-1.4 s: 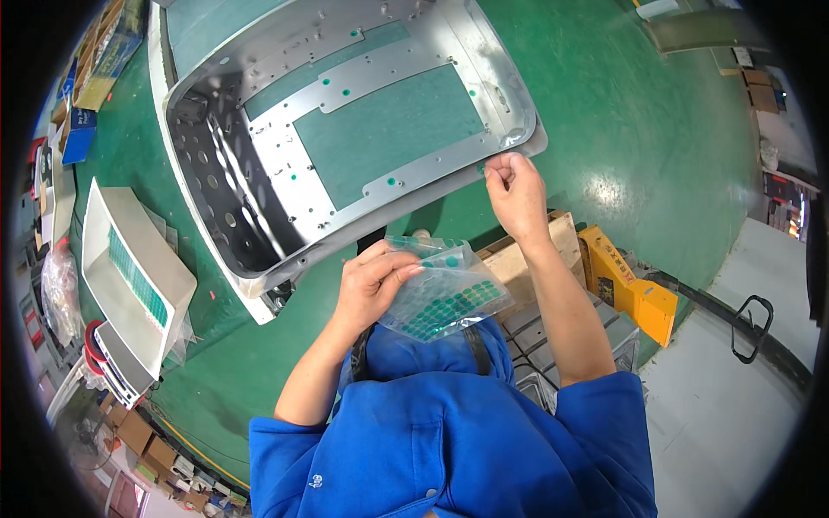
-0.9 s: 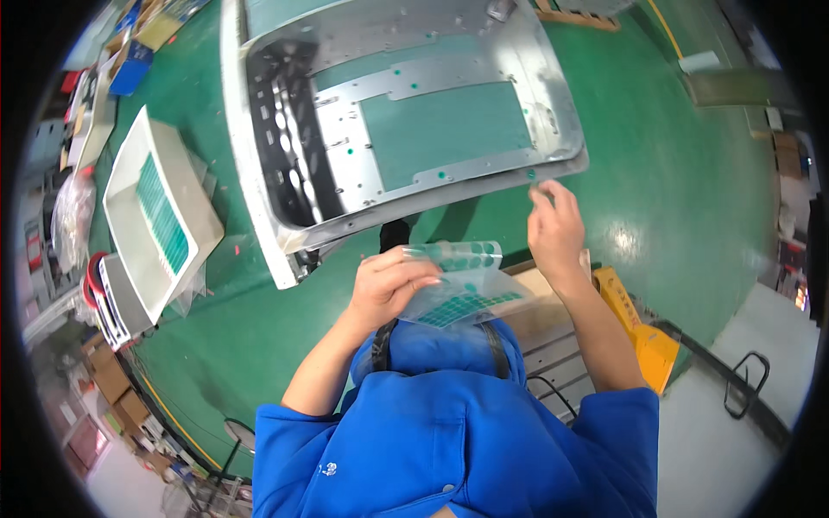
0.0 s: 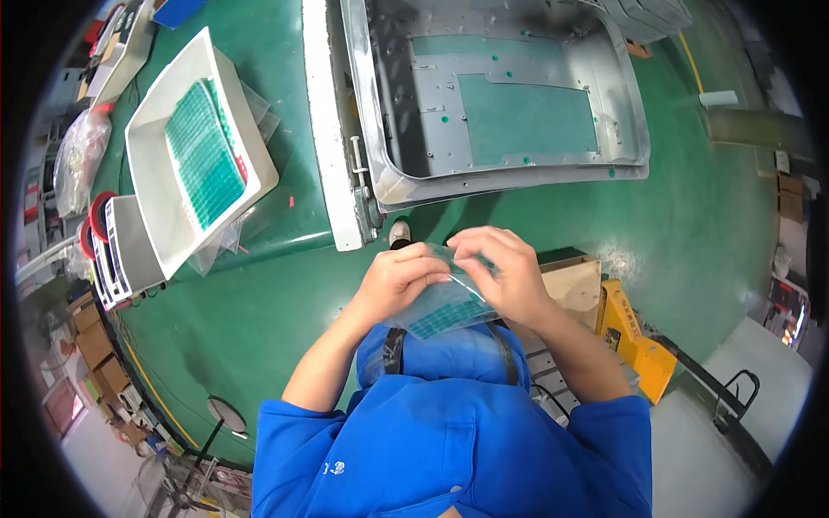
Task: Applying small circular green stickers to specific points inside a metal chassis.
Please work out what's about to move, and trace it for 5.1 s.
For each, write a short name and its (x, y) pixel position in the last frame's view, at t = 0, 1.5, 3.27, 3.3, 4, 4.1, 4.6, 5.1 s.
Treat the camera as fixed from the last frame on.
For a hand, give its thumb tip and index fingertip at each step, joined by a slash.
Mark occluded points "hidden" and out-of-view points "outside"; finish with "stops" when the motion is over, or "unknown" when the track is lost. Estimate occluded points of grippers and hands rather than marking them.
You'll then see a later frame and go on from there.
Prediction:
gray metal chassis: (499, 97) (499, 97) (484, 86) (488, 80) (478, 56) stops
clear sheets of green dot stickers: (443, 298) (414, 286) outside outside (520, 39) (520, 37) (502, 47) (503, 37)
left hand: (446, 280)/(444, 271) (398, 264)/(397, 257) outside/(360, 2) outside (496, 3)/(495, 0) (493, 3)/(491, 2) (467, 11)/(466, 19) (468, 6)/(466, 13)
right hand: (463, 260)/(464, 251) (472, 208)/(472, 185) outside outside outside outside outside outside

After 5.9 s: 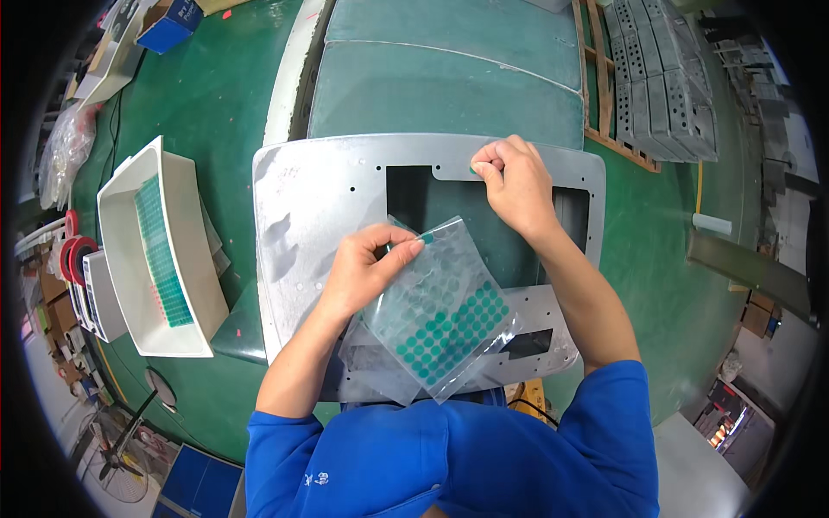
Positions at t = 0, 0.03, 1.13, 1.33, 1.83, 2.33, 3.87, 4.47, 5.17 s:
clear sheets of green dot stickers: (438, 311) (438, 311) (430, 322) (452, 358) (499, 368) (502, 350) hidden (469, 394) (412, 461)
left hand: (417, 248)/(414, 247) (416, 248)/(413, 247) (417, 262)/(412, 257) (450, 304)/(449, 295) (512, 302)/(506, 299) (509, 290)/(500, 287) unknown
right hand: (481, 165)/(482, 167) (481, 165)/(482, 167) (468, 196)/(472, 179) (480, 297)/(476, 288) (542, 311)/(545, 311) (584, 235)/(584, 234) (582, 233)/(582, 232) (522, 336)/(520, 318) (449, 452)/(448, 445)

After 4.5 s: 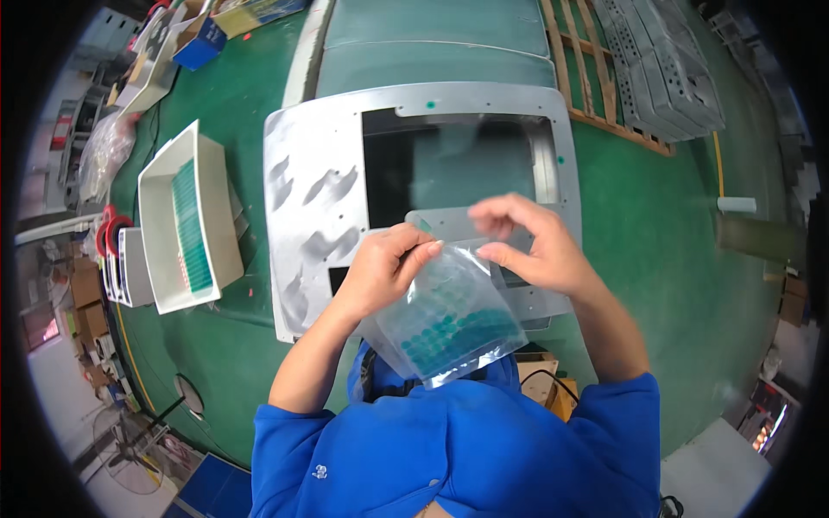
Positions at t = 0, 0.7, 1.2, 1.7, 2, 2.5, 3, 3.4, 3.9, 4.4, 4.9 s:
clear sheets of green dot stickers: (447, 311) (389, 398) (398, 420) (410, 379) (414, 349) (403, 342) (405, 341) (394, 346) (393, 359) (403, 350) (402, 350)
left hand: (436, 253)/(429, 252) (382, 394)/(360, 367) (400, 417)/(397, 402) (413, 355)/(413, 345) (412, 320)/(412, 313) (400, 315)/(399, 309) (401, 314)/(399, 308) (388, 321)/(387, 313) (395, 324)/(394, 316) stops
right hand: (492, 235)/(485, 215) (426, 382)/(429, 380) (422, 414)/(422, 405) (450, 352)/(450, 346) (455, 294)/(459, 291) (461, 214)/(463, 212) (460, 213)/(462, 215) (454, 219)/(458, 208) (422, 307)/(419, 305) (449, 240)/(449, 240) (451, 238)/(450, 238)

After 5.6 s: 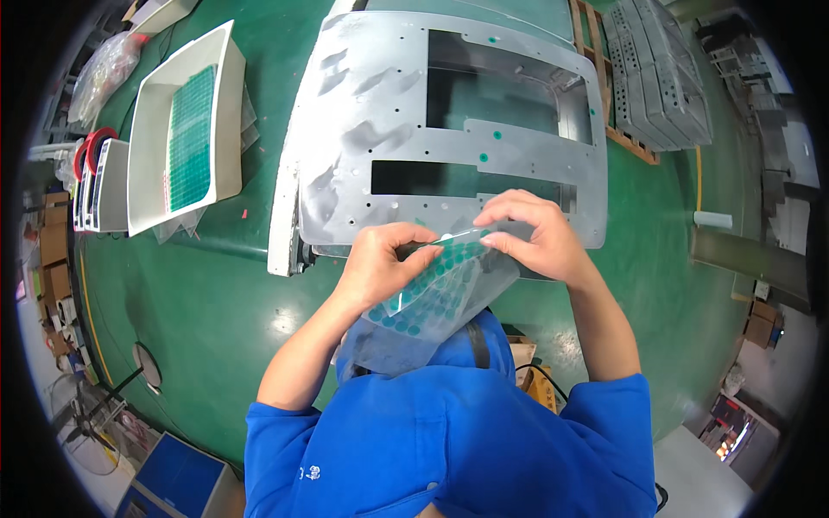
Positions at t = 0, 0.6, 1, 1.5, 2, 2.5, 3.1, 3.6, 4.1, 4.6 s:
clear sheets of green dot stickers: (427, 293) (459, 307) (461, 305) (460, 301) (456, 298) (457, 297) (436, 284) (414, 237) stops
left hand: (434, 253)/(431, 246) (467, 271)/(462, 268) (464, 264)/(461, 263) (467, 262)/(464, 262) (463, 259)/(457, 259) (465, 259)/(457, 259) (440, 242)/(439, 231) (402, 193)/(399, 189) (401, 201)/(398, 198) (396, 207)/(392, 204)
right hand: (490, 234)/(485, 220) (529, 264)/(532, 256) (515, 268)/(518, 257) (523, 268)/(522, 260) (539, 220)/(538, 216) (535, 214)/(535, 214) (480, 226)/(477, 211) (422, 86)/(424, 84) (416, 76)/(419, 74) (414, 81)/(418, 73)

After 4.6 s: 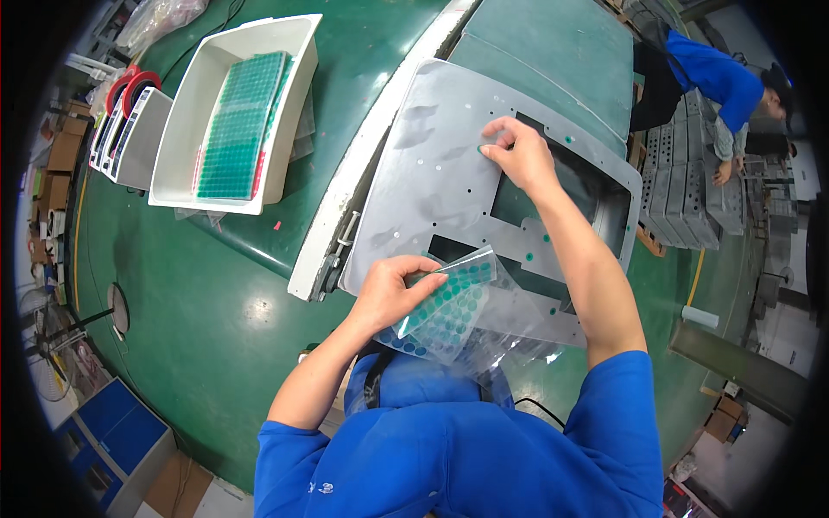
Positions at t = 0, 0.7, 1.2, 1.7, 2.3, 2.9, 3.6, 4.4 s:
gray metal chassis: (495, 207) (512, 212) (530, 32) (587, 15) (587, 15) (587, 15) hidden hidden
gray metal chassis: hidden hidden hidden (438, 517) (442, 500) (558, 386) (487, 227) (487, 227)
clear sheets of green dot stickers: (451, 311) (426, 332) hidden hidden (509, 373) (306, 244) (487, 355) (521, 298)
left hand: (441, 281)/(436, 274) (402, 311)/(401, 308) outside (649, 81)/(665, 61) (523, 349)/(527, 343) (235, 205)/(231, 189) (507, 319)/(517, 303) (510, 272)/(505, 263)
right hand: (484, 153)/(490, 146) (476, 270)/(498, 277) (711, 130)/(712, 120) (395, 470)/(389, 470) (430, 508)/(428, 513) (509, 459)/(540, 449) (538, 335)/(553, 304) (540, 273)/(541, 265)

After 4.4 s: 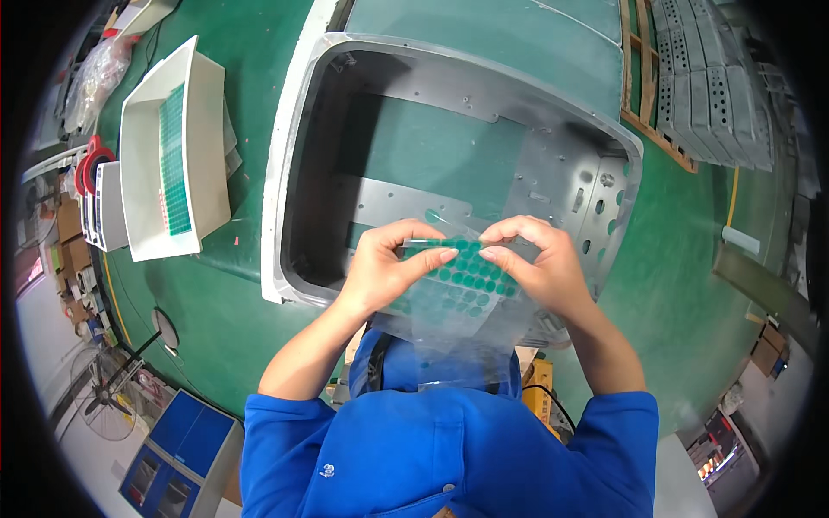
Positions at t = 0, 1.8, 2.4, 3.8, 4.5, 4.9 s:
clear sheets of green dot stickers: (464, 291) (451, 249) (449, 249) (461, 273) (463, 265) (465, 265)
left hand: (448, 259)/(442, 248) (441, 202)/(430, 206) (441, 200)/(429, 205) (458, 215)/(441, 226) (452, 204)/(437, 217) (454, 203)/(438, 217)
right hand: (488, 257)/(489, 244) (478, 115)/(482, 113) (478, 115)/(478, 111) (502, 225)/(504, 219) (535, 185)/(538, 184) (535, 186)/(536, 184)

